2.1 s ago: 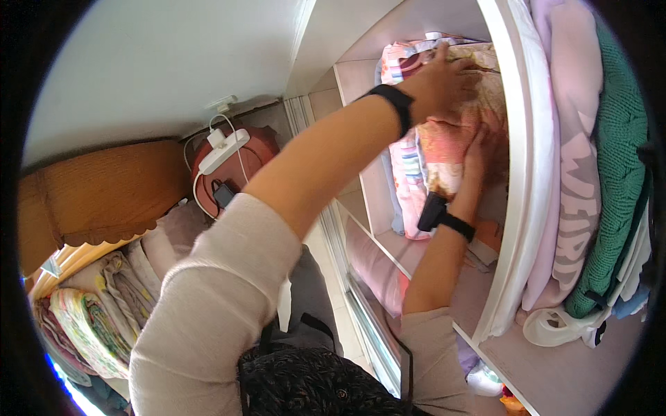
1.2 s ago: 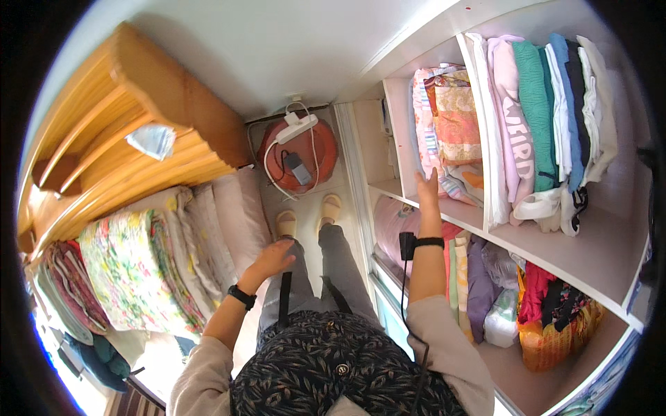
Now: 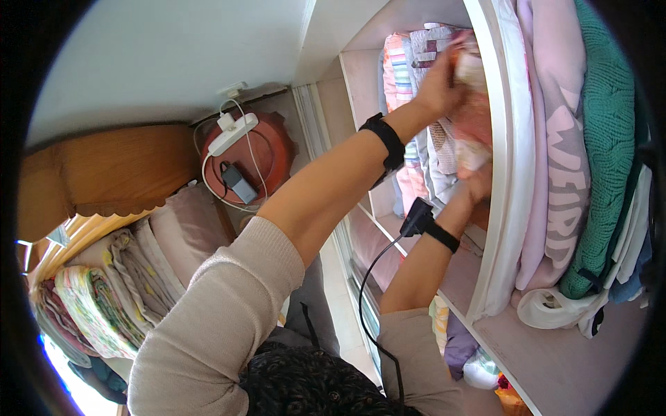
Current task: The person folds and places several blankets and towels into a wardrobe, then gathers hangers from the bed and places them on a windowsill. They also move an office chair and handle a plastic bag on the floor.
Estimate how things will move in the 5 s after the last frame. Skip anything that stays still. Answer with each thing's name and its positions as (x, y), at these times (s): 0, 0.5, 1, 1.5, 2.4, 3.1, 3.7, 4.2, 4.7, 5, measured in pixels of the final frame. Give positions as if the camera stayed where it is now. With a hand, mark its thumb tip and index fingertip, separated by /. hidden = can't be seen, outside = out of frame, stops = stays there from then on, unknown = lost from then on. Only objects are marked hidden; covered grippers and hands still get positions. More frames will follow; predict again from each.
folded orange patterned cloth: (473, 112) (463, 100) (462, 131) stops
stack of folded towels with blue bear print: hidden hidden hidden (184, 362) (184, 362) (185, 363) (223, 352) (229, 373) (235, 414) outside
left hand: (469, 86)/(461, 43) (438, 111)/(417, 75) (293, 244)/(291, 226) (205, 322)/(197, 311) (244, 365)/(246, 360) (239, 362)/(243, 351) (243, 352)/(248, 342) (245, 366)/(244, 360) outside/(226, 407) outside
right hand: (499, 151)/(525, 165) (492, 108)/(518, 114) (306, 240)/(315, 212) (255, 267)/(242, 246) (226, 351)/(217, 339) (183, 338)/(188, 329) (251, 343)/(250, 337) (232, 354)/(228, 341) (248, 377)/(251, 366) unknown

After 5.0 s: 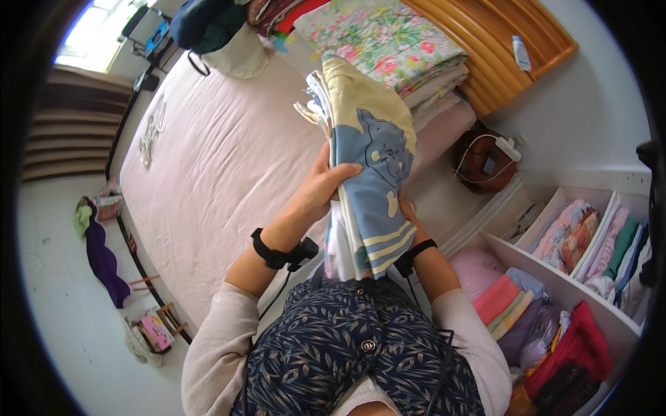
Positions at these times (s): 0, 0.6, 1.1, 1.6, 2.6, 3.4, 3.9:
stack of folded towels with blue bear print: (366, 166) (458, 207) (566, 207) (548, 198) (551, 149) (552, 175) (591, 212)
left hand: (358, 165)/(350, 137) (439, 167)/(436, 170) (504, 199)/(496, 194) (524, 166)/(523, 166) (552, 137)/(544, 133) (534, 174)/(529, 172) (574, 228)/(572, 237)

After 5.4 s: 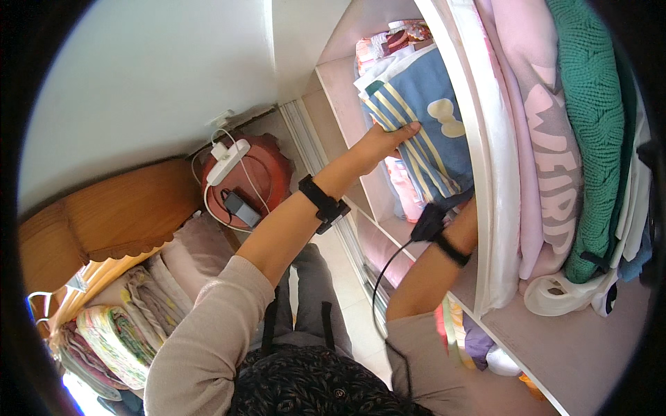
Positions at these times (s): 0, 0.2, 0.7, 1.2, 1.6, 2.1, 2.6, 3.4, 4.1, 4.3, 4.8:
stack of folded towels with blue bear print: (427, 120) (428, 122) (446, 115) (459, 79) (450, 113) (436, 104) hidden hidden hidden hidden hidden
left hand: (424, 123)/(419, 124) (420, 111)/(414, 109) (448, 70)/(447, 71) (485, 112)/(484, 94) (444, 125)/(442, 121) (343, 217)/(346, 208) (312, 316)/(316, 303) (364, 386)/(367, 373) outside outside outside
right hand: (474, 132)/(505, 131) (447, 176)/(472, 177) (479, 175)/(486, 175) (493, 174)/(506, 173) (489, 152)/(506, 152) (441, 144)/(470, 138) (344, 336)/(353, 318) (407, 400)/(424, 392) outside outside outside

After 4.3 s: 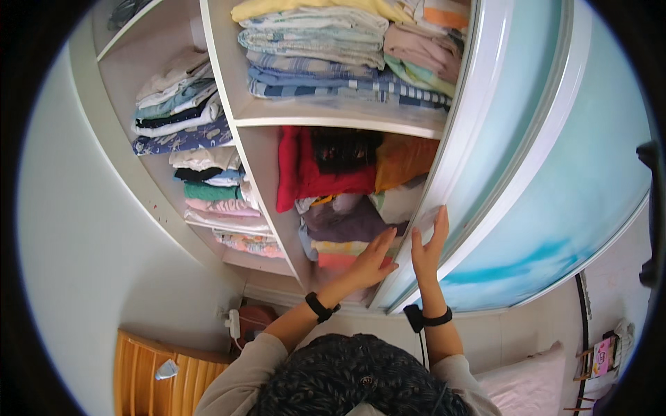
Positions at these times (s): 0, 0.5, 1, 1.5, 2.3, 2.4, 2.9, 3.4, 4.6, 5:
sliding wardrobe door with leaf print: (502, 130) (516, 93) (516, 93) (516, 93) (516, 93) (516, 93) (516, 93) (541, 66) (525, 101) (516, 111)
left hand: (395, 266)/(393, 229) (386, 244)/(391, 209) (392, 159)/(409, 118) (434, 65)/(455, 30) (459, 91)/(455, 52) (441, 111)/(451, 70) (414, 157)/(422, 119) (410, 201)/(423, 163) (359, 230)/(365, 193) (359, 234)/(364, 195)
right hand: (416, 232)/(441, 208) (417, 213)/(420, 188) (421, 198)/(414, 177) (434, 200)/(429, 180) (425, 204)/(423, 191) (425, 205)/(422, 192) (432, 208)/(447, 182) (434, 211)/(440, 187) (435, 207)/(463, 186) (434, 207)/(462, 185)

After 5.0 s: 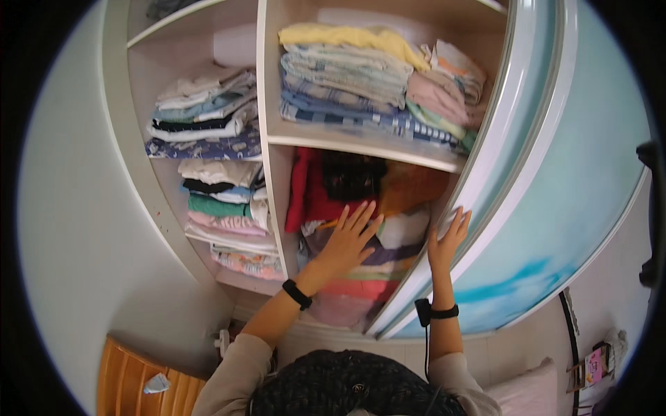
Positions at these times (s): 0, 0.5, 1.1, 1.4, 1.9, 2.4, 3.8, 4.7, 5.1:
sliding wardrobe door with leaf print: (510, 146) (490, 202) (475, 208) (463, 202) (429, 168) (386, 138) (311, 159) (326, 195) (326, 195)
left hand: (372, 251)/(380, 215) (352, 296)/(358, 274) (394, 301)/(394, 270) (390, 286)/(384, 258) (342, 270)/(332, 245) (285, 249)/(271, 232) (231, 289)/(205, 277) (286, 301)/(288, 286) (354, 317)/(364, 306)
right hand: (436, 228)/(462, 208) (436, 237)/(461, 224) (419, 240)/(441, 221) (393, 244)/(413, 216) (327, 241)/(338, 210) (262, 236)/(266, 205) (175, 226)/(170, 202) (265, 289)/(255, 277) (389, 317)/(390, 309)

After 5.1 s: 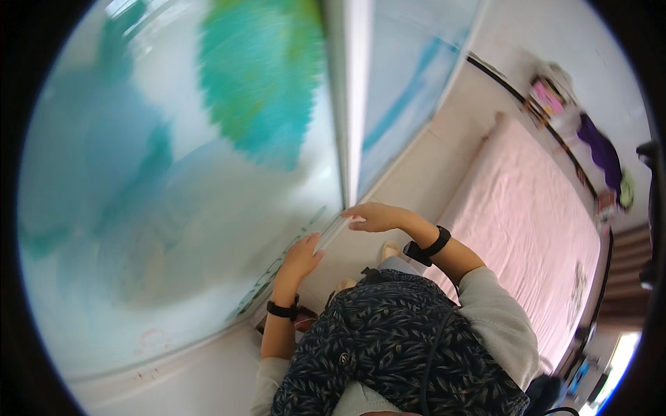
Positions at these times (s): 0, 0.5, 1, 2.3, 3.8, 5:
left hand: (321, 252)/(317, 233) (413, 211)/(417, 197) (478, 190)/(485, 185) (502, 76)/(503, 76) (578, 115)/(585, 119) (616, 187)/(618, 192)
right hand: (349, 229)/(341, 215) (457, 226)/(456, 214) (496, 216)/(497, 211) (528, 101)/(530, 102) (578, 128)/(580, 131) (612, 199)/(612, 202)

